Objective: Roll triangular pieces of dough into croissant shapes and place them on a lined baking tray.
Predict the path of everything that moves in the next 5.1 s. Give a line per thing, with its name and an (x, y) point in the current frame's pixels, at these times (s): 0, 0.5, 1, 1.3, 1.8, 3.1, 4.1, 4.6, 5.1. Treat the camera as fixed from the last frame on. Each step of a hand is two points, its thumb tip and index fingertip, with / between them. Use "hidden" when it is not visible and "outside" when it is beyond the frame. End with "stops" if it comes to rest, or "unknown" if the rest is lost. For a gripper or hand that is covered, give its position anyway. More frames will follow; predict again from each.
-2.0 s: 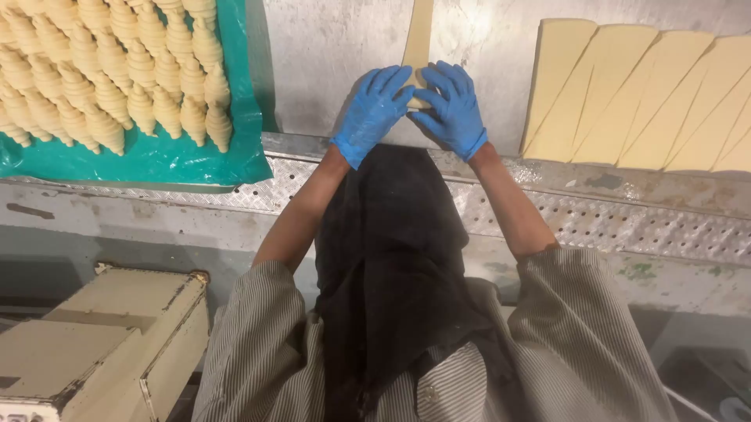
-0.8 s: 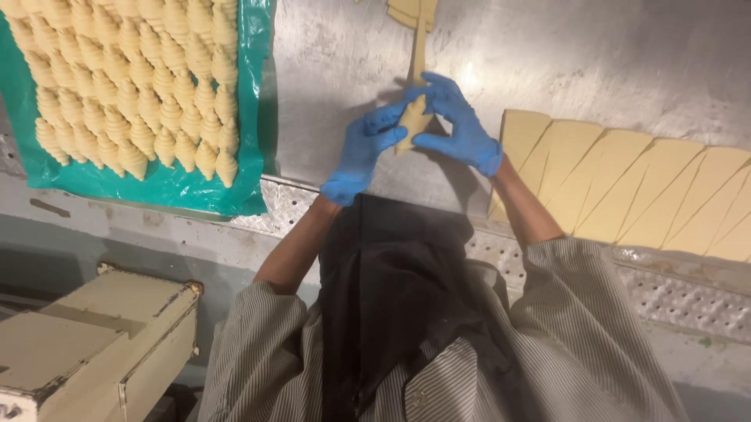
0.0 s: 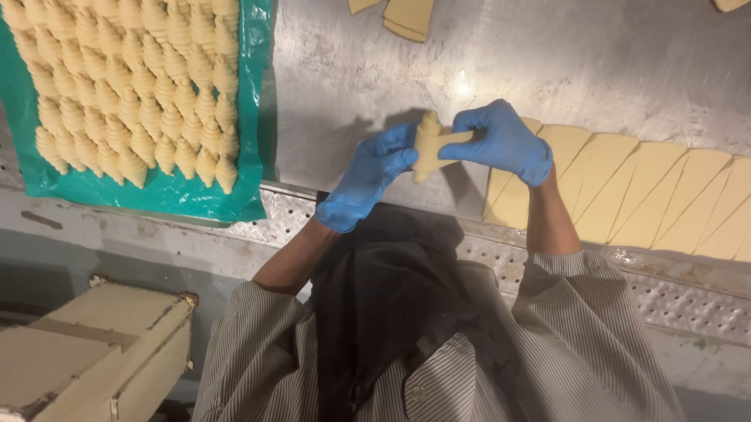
croissant dough piece: (427, 147) (424, 154) (427, 151) (428, 149) (429, 151) (439, 152) (435, 150) (435, 140) (365, 137)
left hand: (414, 154)/(423, 130) (418, 161)/(430, 138) (418, 163)/(429, 138) (419, 160)/(429, 139) (420, 164)/(431, 140) (422, 161)/(437, 139) (429, 161)/(441, 133) (424, 155)/(432, 128) (351, 151)/(355, 126)
right hand: (444, 151)/(458, 147) (436, 163)/(454, 152) (434, 163)/(450, 153) (433, 163)/(444, 151) (439, 164)/(456, 159) (451, 161)/(461, 154) (453, 151)/(462, 148) (451, 143)/(460, 141) (362, 119)/(348, 103)

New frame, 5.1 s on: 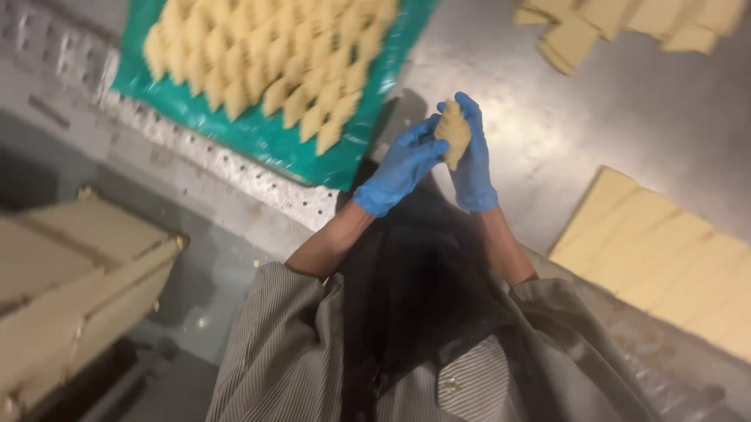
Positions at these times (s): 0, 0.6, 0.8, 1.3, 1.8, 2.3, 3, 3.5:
croissant dough piece: (453, 134) (268, 103) (255, 102) (247, 116) stops
croissant dough piece: hidden hidden hidden (614, 12) outside outside (478, 169) (479, 170)
left hand: (441, 143)/(449, 120) (280, 113)/(247, 91) (269, 110)/(234, 89) (274, 107)/(247, 85) (475, 123)/(482, 93) (623, 51)/(607, 37) (458, 191)/(456, 188) (455, 238)/(463, 206)
right hand: (469, 117)/(457, 95) (557, 128)/(550, 87) (580, 142)/(577, 106) (622, 100)/(638, 87) (566, 55)/(590, 9) outside (506, 178)/(483, 170) (490, 152)/(481, 144)

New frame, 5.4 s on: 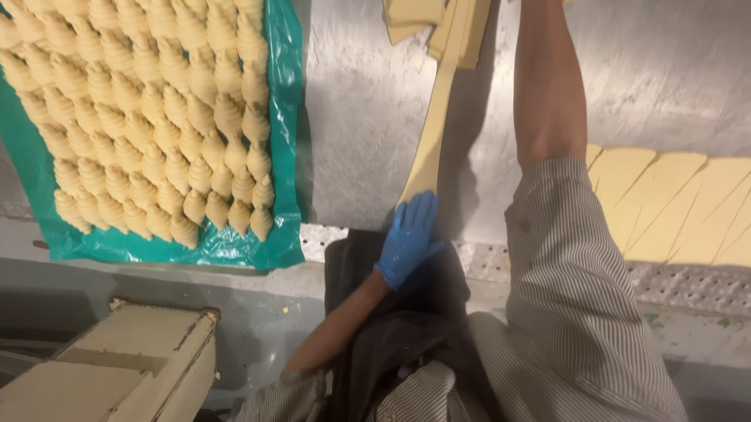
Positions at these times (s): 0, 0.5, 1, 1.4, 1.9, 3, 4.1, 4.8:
croissant dough piece: (429, 147) (432, 168) (427, 174) (424, 178) (423, 180) (420, 173) (420, 162) (435, 175)
left hand: (440, 243)/(433, 198) (423, 241)/(404, 190) (407, 258)/(406, 213) (406, 245)/(416, 203) (410, 245)/(420, 197) (405, 193)/(415, 176) (409, 177)/(421, 154) (421, 190)/(430, 168)

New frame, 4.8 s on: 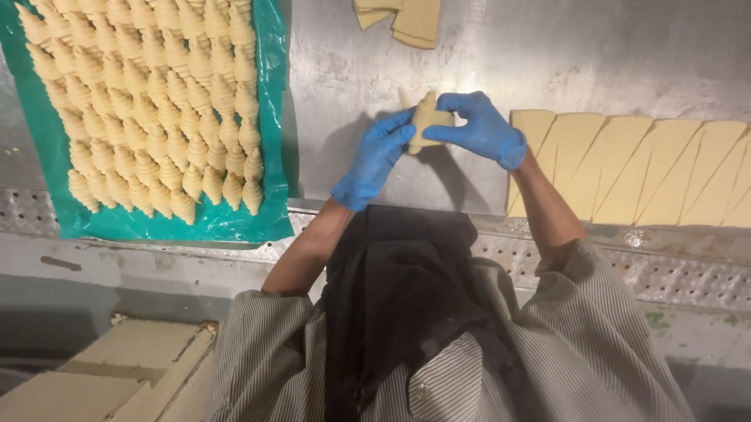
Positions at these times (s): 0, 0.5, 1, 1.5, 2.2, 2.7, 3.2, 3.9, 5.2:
croissant dough piece: (424, 122) (444, 167) (448, 182) (452, 181) (453, 177) (457, 181) (457, 179) (455, 175) (466, 175)
left hand: (410, 129)/(418, 113) (439, 182)/(445, 153) (444, 195)/(453, 163) (445, 198)/(455, 165) (444, 186)/(454, 157) (443, 188)/(456, 163) (446, 190)/(459, 159) (443, 187)/(458, 164) (457, 187)/(469, 155)
right hand: (428, 134)/(427, 111) (448, 183)/(463, 176) (461, 188)/(481, 186) (464, 188)/(477, 181) (465, 188)/(476, 180) (469, 187)/(478, 181) (469, 191)/(478, 181) (468, 183)/(477, 178) (482, 172)/(489, 172)

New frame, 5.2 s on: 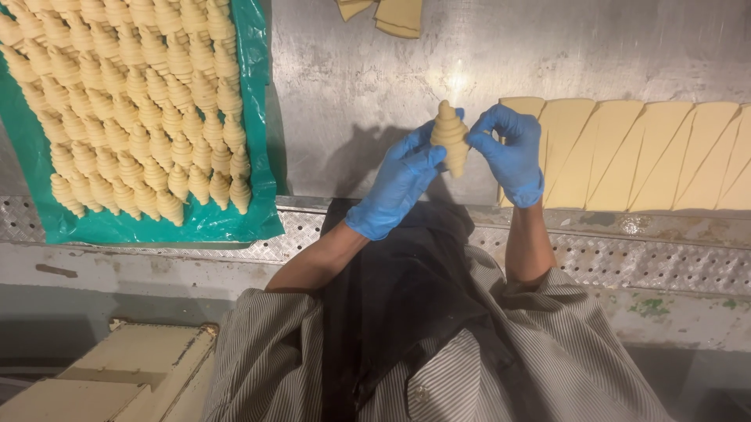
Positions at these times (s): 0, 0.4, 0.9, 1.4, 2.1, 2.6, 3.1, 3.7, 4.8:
croissant dough piece: (449, 138) (440, 131) (311, 155) (189, 202) (195, 211) stops
croissant dough piece: (400, 13) (400, 13) (400, 13) (400, 13) (400, 13) outside (392, 68) (389, 148) (398, 125)
left hand: (440, 149)/(452, 119) (434, 144)/(443, 113) (309, 165)/(307, 154) (203, 203)/(167, 201) (369, 117)/(361, 84) (396, 75)/(390, 41) (415, 60)/(395, 27) (380, 177)/(381, 171) (400, 207)/(397, 170)
right hand: (466, 136)/(473, 137) (461, 125)/(469, 125) (386, 114)/(376, 97) (406, 128)/(420, 93) (373, 41)/outside (393, 14)/(394, 4) unknown

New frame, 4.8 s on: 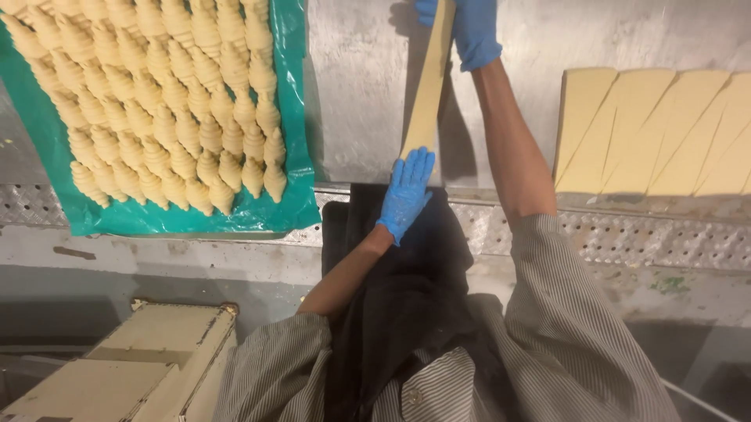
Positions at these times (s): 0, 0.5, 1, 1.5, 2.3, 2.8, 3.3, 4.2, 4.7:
croissant dough piece: (427, 100) (428, 87) (427, 114) (427, 114) (421, 126) (422, 127) (422, 128) (426, 133) (428, 125)
left hand: (430, 192)/(430, 154) (431, 182)/(429, 148) (427, 188)/(399, 132) (417, 202)/(402, 149) (415, 208)/(421, 160) (423, 217)/(424, 156) (427, 214)/(424, 152) (418, 161)/(429, 143) (420, 159)/(434, 138)

